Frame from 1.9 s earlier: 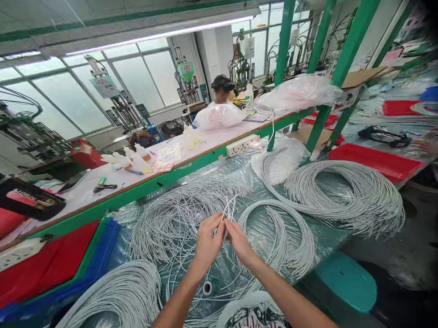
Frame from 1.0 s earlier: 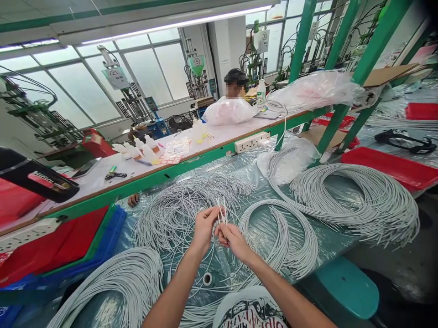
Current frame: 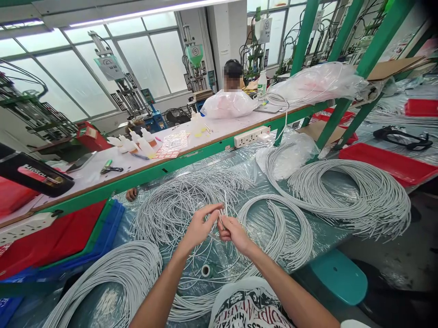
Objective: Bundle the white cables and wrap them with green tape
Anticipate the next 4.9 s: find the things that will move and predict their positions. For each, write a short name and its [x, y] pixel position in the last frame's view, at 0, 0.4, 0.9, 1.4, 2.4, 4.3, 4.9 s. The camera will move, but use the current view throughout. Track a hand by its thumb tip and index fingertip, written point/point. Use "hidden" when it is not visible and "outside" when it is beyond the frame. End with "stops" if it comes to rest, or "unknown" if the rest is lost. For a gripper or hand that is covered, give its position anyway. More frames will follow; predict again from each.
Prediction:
bundle of white cables: [222, 217] [220, 218] [222, 215] [220, 217] [224, 207] [217, 204] [222, 198]
left hand: [219, 210]/[224, 201] [224, 207]/[225, 197] [218, 211]/[223, 199] [218, 213]/[226, 206] [206, 199]/[206, 204] unknown
right hand: [221, 214]/[222, 228] [216, 218]/[220, 232] [220, 213]/[223, 225] [219, 213]/[220, 226] [221, 206]/[222, 219] [216, 199]/[216, 216] [221, 194]/[219, 206]

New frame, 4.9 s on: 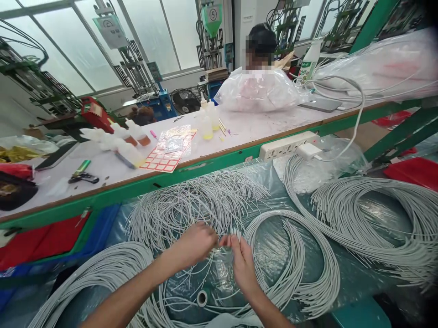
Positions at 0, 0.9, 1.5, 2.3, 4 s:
bundle of white cables: [234, 239] [219, 272] [223, 274] [216, 266] [230, 236]
left hand: [213, 239]/[210, 246] [207, 264]/[205, 235] [216, 278]/[225, 259] [212, 262]/[216, 258] [228, 193]/[232, 193]
right hand: [234, 235]/[228, 248] [218, 267]/[213, 274] [219, 269]/[216, 273] [213, 268]/[211, 276] [232, 236]/[227, 253]

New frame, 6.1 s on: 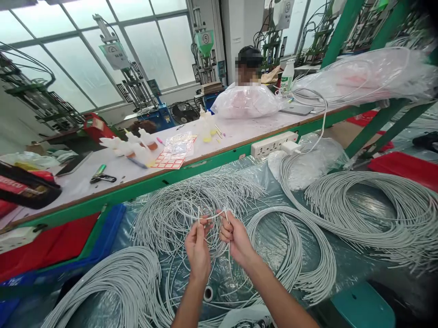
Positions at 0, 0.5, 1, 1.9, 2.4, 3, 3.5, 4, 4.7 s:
bundle of white cables: [227, 219] [218, 244] [214, 254] [218, 254] [218, 252] [229, 244] [229, 243] [230, 243] [226, 245]
left hand: [203, 222]/[208, 221] [186, 238]/[193, 237] [192, 228]/[196, 222] [214, 255]/[219, 241] [213, 254]/[218, 239] [225, 252]/[227, 250] [224, 252]/[227, 255] [227, 261]/[229, 256] [223, 244]/[228, 234]
right hand: [227, 210]/[219, 214] [216, 242]/[209, 249] [211, 255]/[205, 263] [216, 256]/[214, 268] [217, 253]/[214, 263] [229, 240]/[218, 248] [228, 241]/[220, 247] [231, 237]/[225, 245] [227, 243]/[227, 253]

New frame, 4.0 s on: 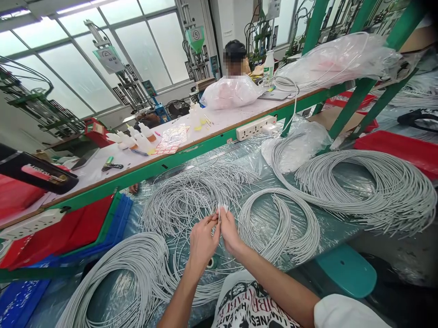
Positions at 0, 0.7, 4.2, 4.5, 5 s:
bundle of white cables: [221, 211] [217, 210] [278, 229] [283, 218] [286, 224]
left hand: [218, 224]/[221, 222] [214, 209]/[219, 204] [264, 222]/[258, 209] [288, 206]/[291, 215] [281, 207]/[283, 214]
right hand: [221, 205]/[217, 213] [216, 207]/[218, 218] [282, 182]/[282, 186] [281, 184]/[283, 186] [286, 204]/[288, 203]

